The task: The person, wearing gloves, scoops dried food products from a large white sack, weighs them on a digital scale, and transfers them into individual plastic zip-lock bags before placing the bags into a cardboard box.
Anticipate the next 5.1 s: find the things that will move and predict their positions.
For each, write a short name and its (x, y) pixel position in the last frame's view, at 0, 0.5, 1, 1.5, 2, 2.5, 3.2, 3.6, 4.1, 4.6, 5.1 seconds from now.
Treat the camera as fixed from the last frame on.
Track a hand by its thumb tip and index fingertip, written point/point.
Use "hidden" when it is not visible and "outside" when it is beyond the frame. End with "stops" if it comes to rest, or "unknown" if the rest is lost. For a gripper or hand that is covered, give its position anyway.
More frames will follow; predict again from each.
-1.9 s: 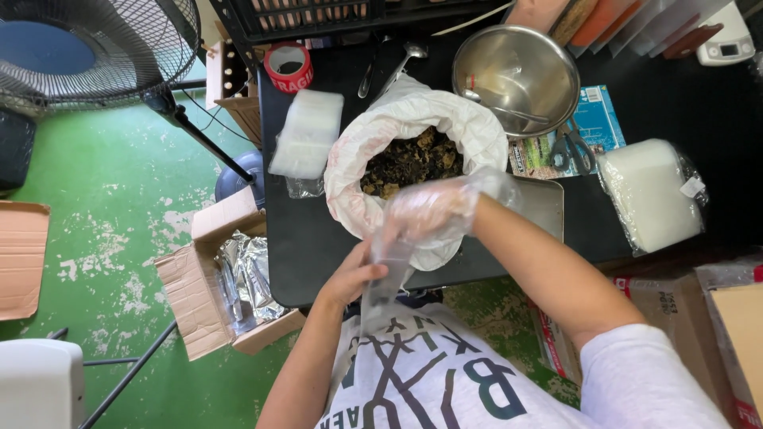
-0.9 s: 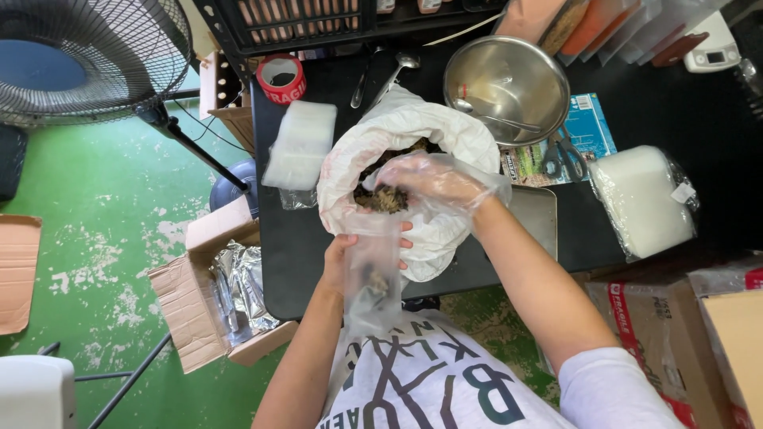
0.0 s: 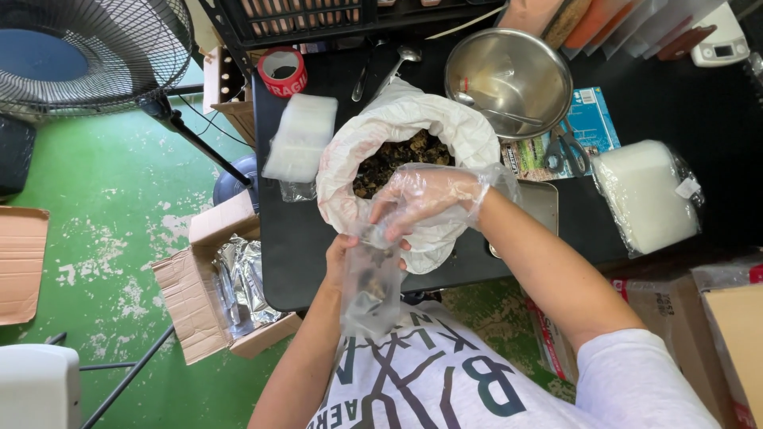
clear plastic zip-lock bag: (371, 284) (397, 273) (462, 294) (561, 208) (566, 203) stops
left hand: (354, 236)/(405, 227) (388, 218)/(408, 226) (447, 254)/(454, 261) (500, 240)/(503, 219) (391, 198)/(383, 173) (393, 206)/(382, 192) (394, 194)/(381, 180) (394, 197)/(396, 186) (396, 196)/(401, 180) (400, 184)/(398, 168) (413, 195)/(413, 181)
right hand: (390, 241)/(372, 229) (411, 262)/(401, 257) (478, 252)/(476, 250) (565, 216)/(570, 220) (414, 188)/(417, 190) (391, 180)/(400, 169) (585, 184)/(592, 170) (614, 205)/(625, 189) (408, 190)/(417, 171) (414, 190)/(426, 156) (453, 185)/(460, 165)

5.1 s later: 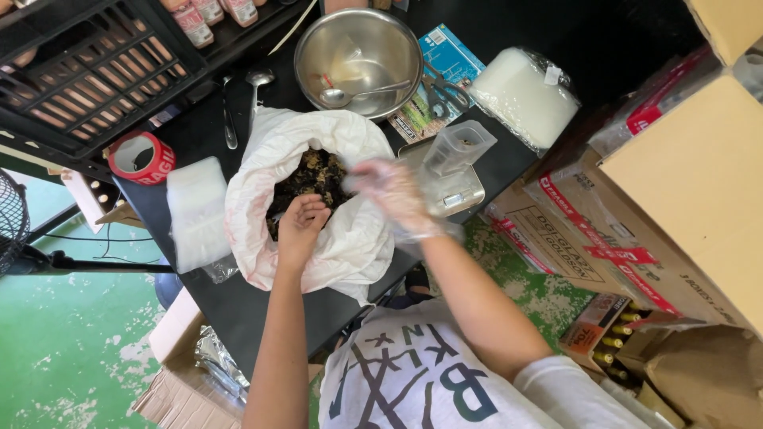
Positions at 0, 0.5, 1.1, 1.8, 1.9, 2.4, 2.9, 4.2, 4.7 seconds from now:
clear plastic zip-lock bag: (455, 151) (455, 151) (455, 151) (455, 151) (455, 151) (455, 151) (455, 151) (475, 141) (464, 127)
left hand: (326, 211)/(320, 198) (324, 214)/(314, 198) (322, 215)/(320, 210) (309, 203)/(307, 193) (302, 201)/(300, 195) (295, 205)/(288, 203) (309, 212)/(308, 202) (461, 127)/(464, 126) (461, 122)/(454, 122)
right hand: (348, 190)/(344, 169) (486, 138)/(481, 120) (314, 213)/(306, 208) (324, 221)/(312, 205) (331, 218)/(330, 219) (325, 212)/(329, 214) (333, 190)/(329, 178) (567, 119)/(565, 112) (550, 113)/(547, 106)

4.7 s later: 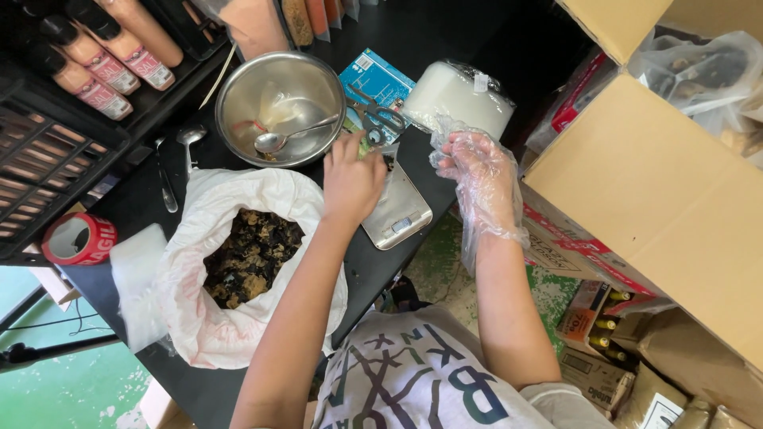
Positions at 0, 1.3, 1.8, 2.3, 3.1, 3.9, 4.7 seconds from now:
clear plastic zip-lock bag: (381, 167) (381, 248) (383, 309) (334, 332) (260, 367) (280, 372) (281, 354)
left hand: (380, 160)/(376, 159) (393, 260)/(389, 232) (387, 306)/(385, 288) (344, 315)/(344, 287) (269, 357)/(262, 316) (284, 368)/(264, 338) (295, 347)/(285, 321)
right hand: (456, 143)/(454, 135) (378, 238)/(369, 224) (377, 306)/(370, 314) (322, 324)/(315, 331) (212, 253)/(198, 247) (286, 264)/(282, 250) (243, 272)/(244, 266)

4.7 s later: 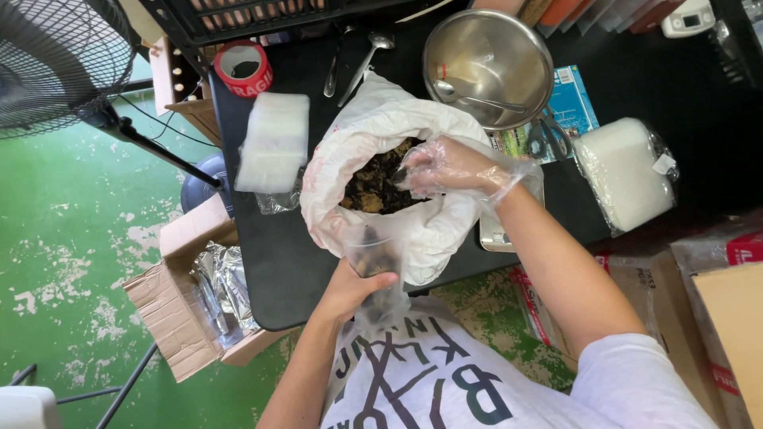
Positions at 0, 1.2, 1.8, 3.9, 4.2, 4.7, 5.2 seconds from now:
clear plastic zip-lock bag: (376, 274) (418, 204) (420, 208) (292, 377) (209, 422) outside outside
left hand: (399, 277)/(392, 249) (443, 231)/(432, 167) (442, 219)/(438, 198) (285, 387)/(296, 353) (211, 412)/(226, 369) outside outside
right hand: (406, 187)/(404, 183) (456, 173)/(454, 165) (451, 171)/(445, 169) (275, 366)/(280, 367) outside outside/(5, 424) (78, 427)/(79, 421)

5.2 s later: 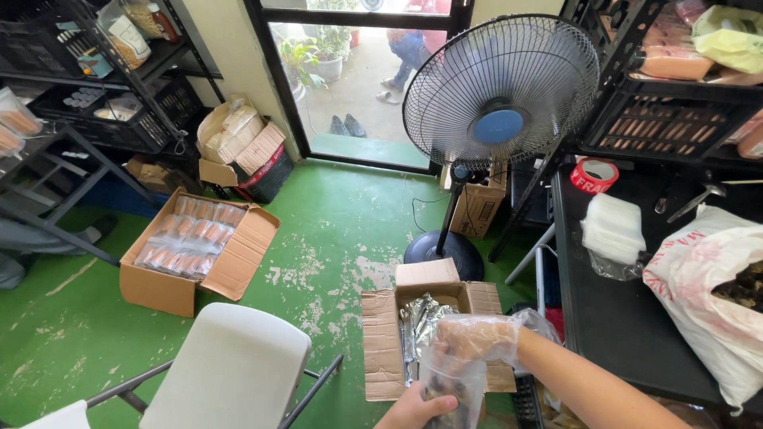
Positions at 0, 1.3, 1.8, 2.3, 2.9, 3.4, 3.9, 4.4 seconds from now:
clear plastic zip-lock bag: (451, 391) (457, 388) (453, 399) (452, 394) (451, 396) (493, 401) (710, 369) outside
left hand: (456, 397)/(464, 384) (448, 378)/(457, 393) (450, 384)/(469, 383) (449, 386)/(461, 386) (451, 372)/(464, 377) (500, 366)/(518, 373) outside outside
right hand: (447, 360)/(445, 357) (453, 332)/(441, 330) (450, 342)/(443, 347) (446, 347)/(436, 352) (457, 346)/(466, 357) (528, 377)/(513, 361) outside outside

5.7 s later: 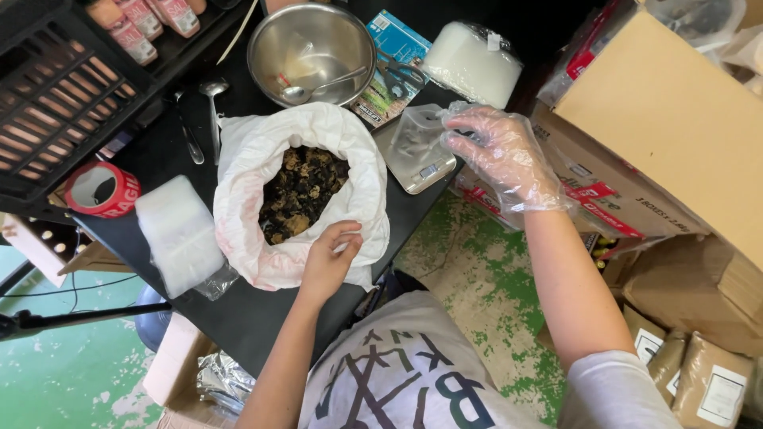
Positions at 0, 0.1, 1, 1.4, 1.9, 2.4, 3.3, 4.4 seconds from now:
left hand: (359, 240)/(362, 226) (359, 240)/(362, 226) (305, 223)/(293, 224) (298, 213)/(295, 220) (292, 225)/(296, 229) stops
right hand: (448, 142)/(447, 125) (450, 136)/(450, 122) (310, 211)/(314, 211) (308, 209)/(309, 208) (303, 210)/(306, 207) (306, 210)/(310, 213) (309, 208)/(312, 208) (438, 108)/(439, 108)

